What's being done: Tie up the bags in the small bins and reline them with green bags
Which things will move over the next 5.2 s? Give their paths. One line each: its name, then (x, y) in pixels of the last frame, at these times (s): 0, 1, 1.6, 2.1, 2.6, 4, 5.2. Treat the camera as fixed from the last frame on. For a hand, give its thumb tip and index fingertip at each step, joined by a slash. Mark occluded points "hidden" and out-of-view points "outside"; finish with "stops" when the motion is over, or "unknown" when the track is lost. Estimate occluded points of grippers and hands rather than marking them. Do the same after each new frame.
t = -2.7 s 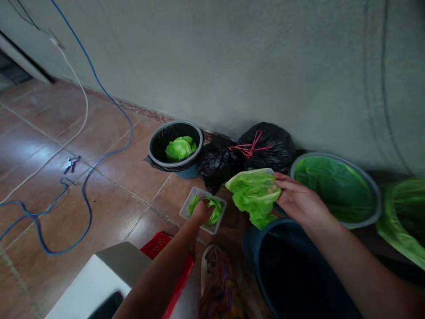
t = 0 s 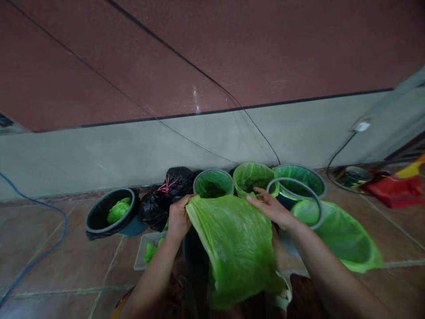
green plastic bin liner: (236, 246) (219, 236) (227, 224) (233, 233) (246, 232) (247, 213) (236, 210)
left hand: (199, 206)/(202, 198) (168, 199)/(170, 193) (168, 193)/(170, 195) (212, 201)/(214, 204) (224, 220)/(223, 227) unknown
right hand: (248, 196)/(253, 188) (261, 185)/(268, 192) (284, 179)/(289, 180) (226, 205)/(223, 193) (257, 181)/(257, 182) (297, 174)/(301, 178) (285, 175)/(274, 182)

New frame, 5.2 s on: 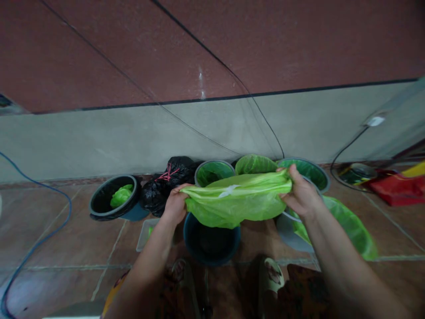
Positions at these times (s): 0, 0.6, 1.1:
green plastic bin liner: (238, 199) (237, 200) (223, 200)
left hand: (193, 196)/(196, 190) (202, 211)/(209, 202) (201, 193)/(202, 198)
right hand: (290, 165)/(279, 172) (256, 190)/(251, 190) (237, 218)/(238, 180)

